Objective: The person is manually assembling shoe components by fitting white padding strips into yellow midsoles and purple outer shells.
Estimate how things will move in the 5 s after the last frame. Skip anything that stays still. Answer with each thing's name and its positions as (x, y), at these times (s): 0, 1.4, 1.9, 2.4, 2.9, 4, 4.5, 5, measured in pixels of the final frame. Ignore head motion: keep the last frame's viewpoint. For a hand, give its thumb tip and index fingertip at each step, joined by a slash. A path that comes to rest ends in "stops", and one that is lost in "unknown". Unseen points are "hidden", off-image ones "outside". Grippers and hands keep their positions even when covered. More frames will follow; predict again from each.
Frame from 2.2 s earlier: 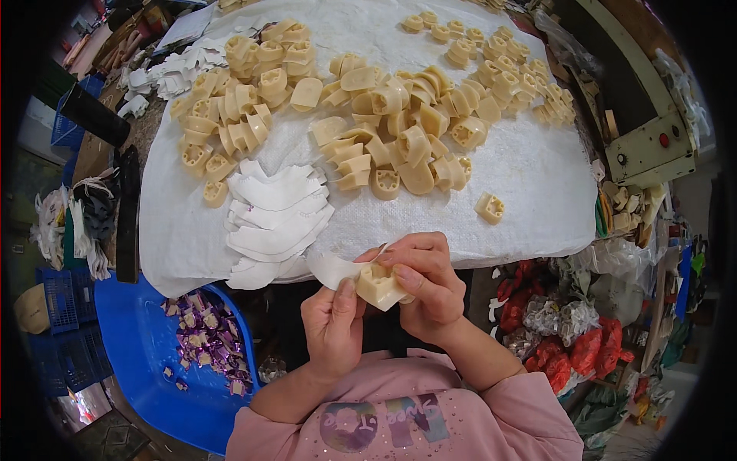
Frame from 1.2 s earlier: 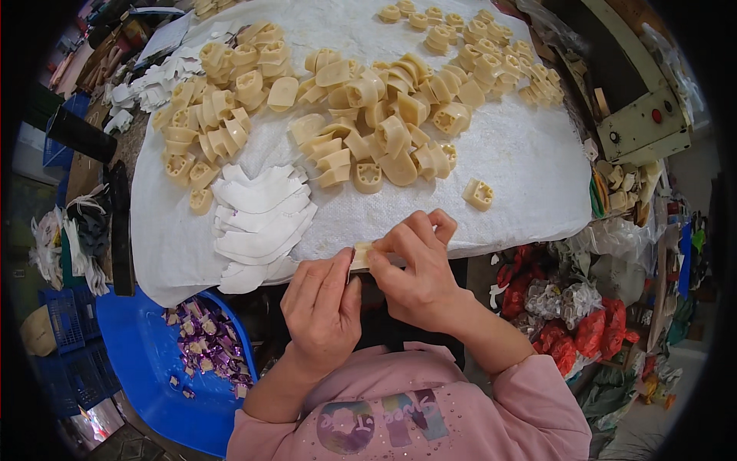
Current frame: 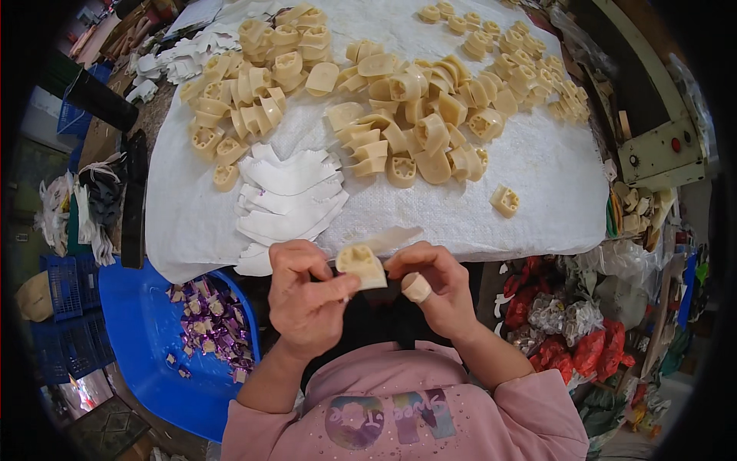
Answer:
beige plastic heel block: (360, 266) (401, 278) (396, 271) (401, 273) (385, 278) (379, 263) (385, 259) (382, 270)
white and purple curved strip: (380, 243) (399, 272) (376, 265) (384, 275) (380, 261) (364, 250) (394, 268) (382, 285)
left hand: (352, 276)/(355, 278) (389, 281)/(381, 277) (391, 268)/(385, 258) (395, 295)/(394, 284) (379, 274)/(381, 235) (346, 266)/(353, 210) (404, 290)/(372, 230) (389, 278)/(384, 246)
right hand: (398, 287)/(396, 263) (397, 264)/(385, 239) (401, 267)/(401, 253) (406, 280)/(401, 234) (388, 285)/(387, 252) (390, 267)/(373, 233) (401, 261)/(394, 243) (394, 259)/(387, 252)

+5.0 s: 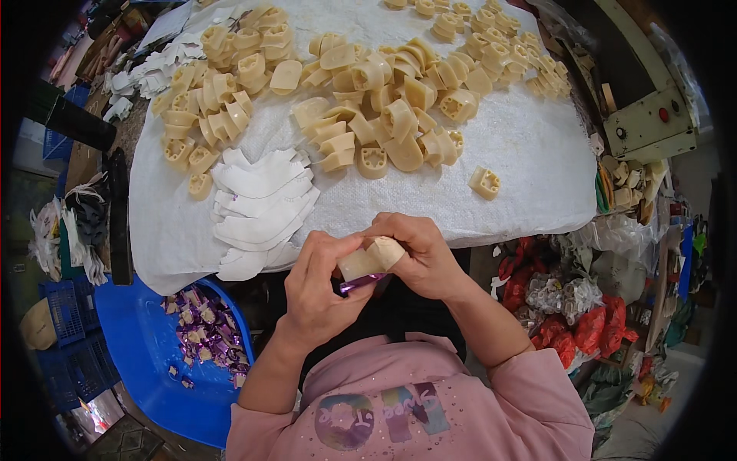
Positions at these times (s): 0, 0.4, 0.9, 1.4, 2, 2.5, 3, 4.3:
beige plastic heel block: (360, 265) (364, 264) (361, 259) (356, 252) (201, 327) hidden hidden hidden
white and purple curved strip: (362, 281) (376, 277) (371, 267) (365, 254) (205, 331) hidden hidden hidden
white and purple curved strip: hidden hidden hidden hidden (263, 178) (263, 178) (263, 178) (231, 182)
left hand: (370, 273)/(359, 241) (383, 263)/(353, 245) (376, 253)/(347, 236) (362, 254)/(344, 226) (211, 325)/(188, 314) (218, 288)/(193, 269) (293, 233)/(290, 213) (292, 233)/(267, 208)
right hand: (371, 253)/(364, 247) (380, 243)/(357, 240) (375, 239)/(360, 229) (368, 248)/(359, 225) (315, 199)/(293, 181) (313, 170)/(308, 171) (312, 165)/(300, 168) (251, 175)/(237, 170)

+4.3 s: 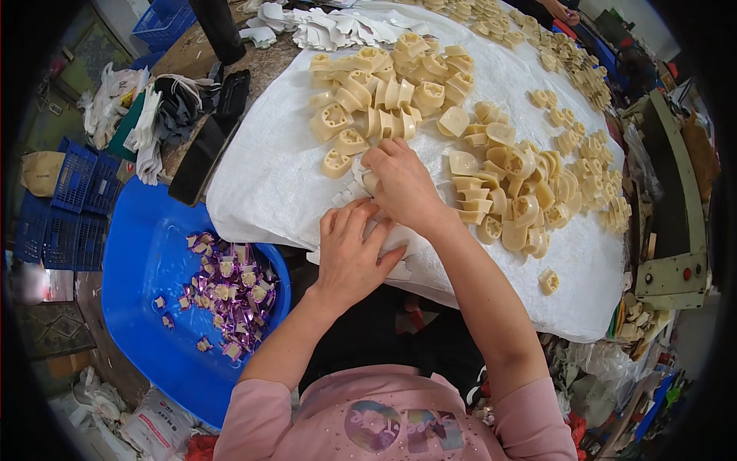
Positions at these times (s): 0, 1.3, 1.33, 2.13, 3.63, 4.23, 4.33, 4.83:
beige plastic heel block: (549, 281) (549, 281) (549, 281) (539, 280) (477, 297) (470, 289) (472, 289) (465, 309)
white and purple curved strip: (362, 176) (503, 314) (507, 316) (437, 264) (447, 282) (450, 291) (451, 290) (455, 281)
left hand: (395, 251)/(392, 219) (461, 304)/(467, 287) (467, 307)/(471, 292) (429, 257)/(445, 245) (439, 285)/(445, 269) (451, 298)/(458, 285) (448, 301)/(454, 287) (463, 310)/(453, 302)
right hand: (380, 181)/(371, 169) (501, 302)/(508, 296) (505, 303)/(511, 299) (530, 292)/(540, 273) (467, 302)/(485, 294) (463, 307)/(468, 301) (464, 304)/(470, 298) (448, 322)/(457, 310)

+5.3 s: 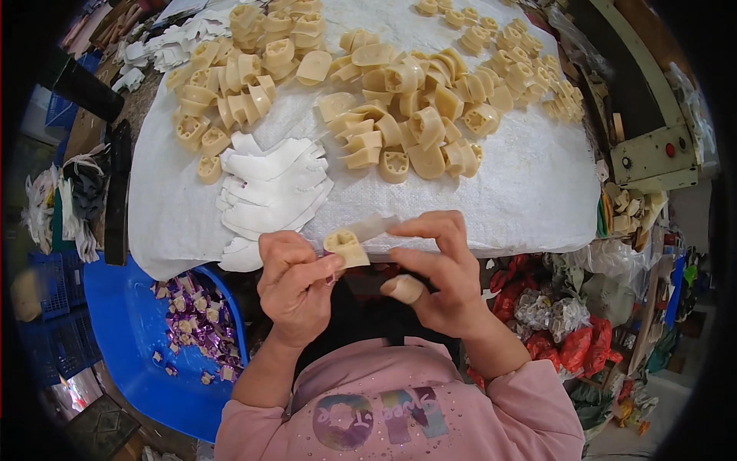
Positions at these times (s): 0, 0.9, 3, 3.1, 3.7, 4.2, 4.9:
beige plastic heel block: (346, 248) (392, 258) (389, 270) (387, 267) (401, 283) (388, 258) (380, 254)
white and purple curved strip: (366, 229) (399, 260) (372, 257) (370, 251) (377, 272) (366, 243) (368, 278)
left hand: (344, 262)/(340, 260) (378, 270)/(380, 270) (371, 266)/(372, 213) (371, 266)/(370, 214) (368, 275)/(367, 225) (361, 257)/(354, 208) (385, 274)/(371, 227)
right hand: (383, 288)/(392, 258) (410, 265)/(391, 250) (380, 285)/(384, 232) (381, 281)/(384, 232) (381, 275)/(357, 263) (388, 262)/(367, 229) (407, 225)/(387, 238)

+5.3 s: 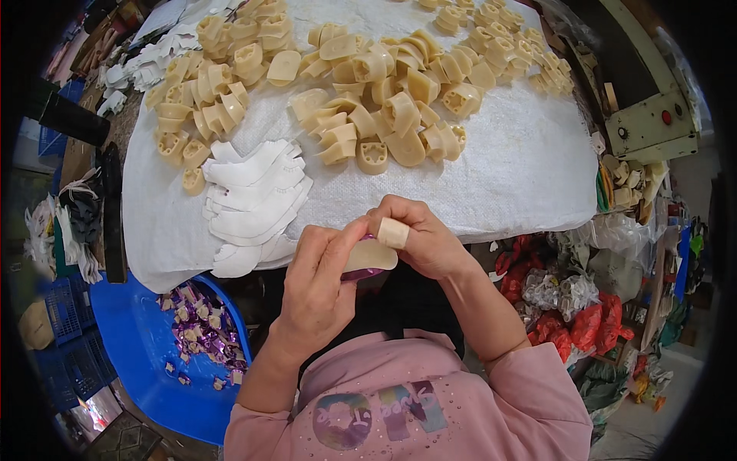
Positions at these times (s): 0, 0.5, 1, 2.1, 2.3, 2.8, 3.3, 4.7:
beige plastic heel block: (368, 256) (369, 265) (369, 253) (198, 307) (195, 326) hidden hidden hidden
white and purple curved strip: (362, 273) (373, 280) (380, 262) (201, 302) (196, 321) hidden hidden hidden
white and purple curved strip: hidden hidden hidden (259, 222) (259, 222) (248, 222) (236, 222) (255, 214)
left hand: (353, 267)/(364, 223) (384, 271)/(358, 244) (387, 247)/(357, 236) (209, 302)/(184, 296) (192, 325)/(170, 320) (249, 250)/(237, 242) (248, 247)/(238, 240) (222, 223)/(220, 225)
right hand: (374, 224)/(370, 234) (380, 239)/(375, 248) (392, 230)/(365, 232) (314, 208)/(300, 188) (297, 206)/(281, 191) (249, 214)/(236, 204) (271, 222)/(242, 223) (283, 219)/(266, 220)

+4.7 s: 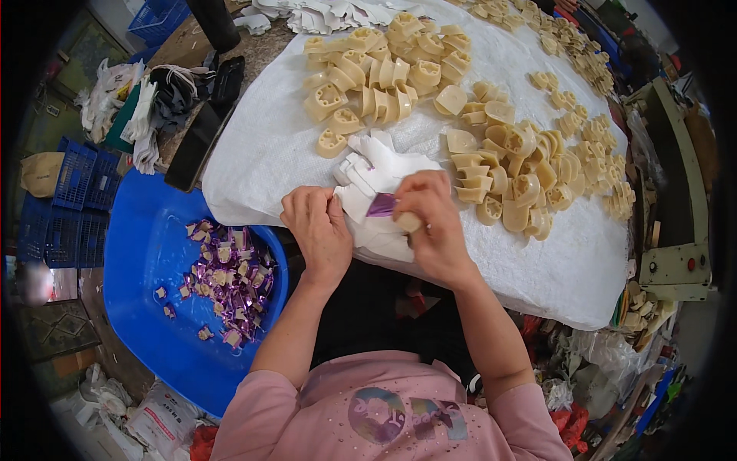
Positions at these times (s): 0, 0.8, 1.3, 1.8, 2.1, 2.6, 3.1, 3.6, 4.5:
white and purple curved strip: (381, 205) (473, 296) (439, 263) (430, 261) (425, 251) (439, 258) (441, 265) (433, 264) (437, 274)
beige plastic heel block: (541, 224) (541, 224) (530, 221) (523, 254) (536, 262) (498, 298) (471, 294) (454, 278) (448, 270)
beige plastic heel block: (531, 221) (531, 221) (526, 221) (527, 242) (524, 237) stops
beige plastic heel block: (515, 217) (515, 217) (515, 217) (496, 228) stops
left hand: (336, 195)/(331, 195) (402, 262)/(417, 224) (441, 252)/(452, 257) (435, 249)/(443, 256) (425, 242)/(435, 233) (424, 253)/(441, 244) (439, 271)/(461, 264) (434, 272)/(444, 261) (437, 285)/(444, 268)
right hand: (403, 222)/(396, 216) (482, 284)/(487, 276) (521, 239)/(529, 215) (513, 269)/(530, 237) (516, 266)/(547, 248) (495, 303)/(522, 287) (474, 287)/(495, 282) (462, 286)/(475, 275) (457, 289)/(462, 279)

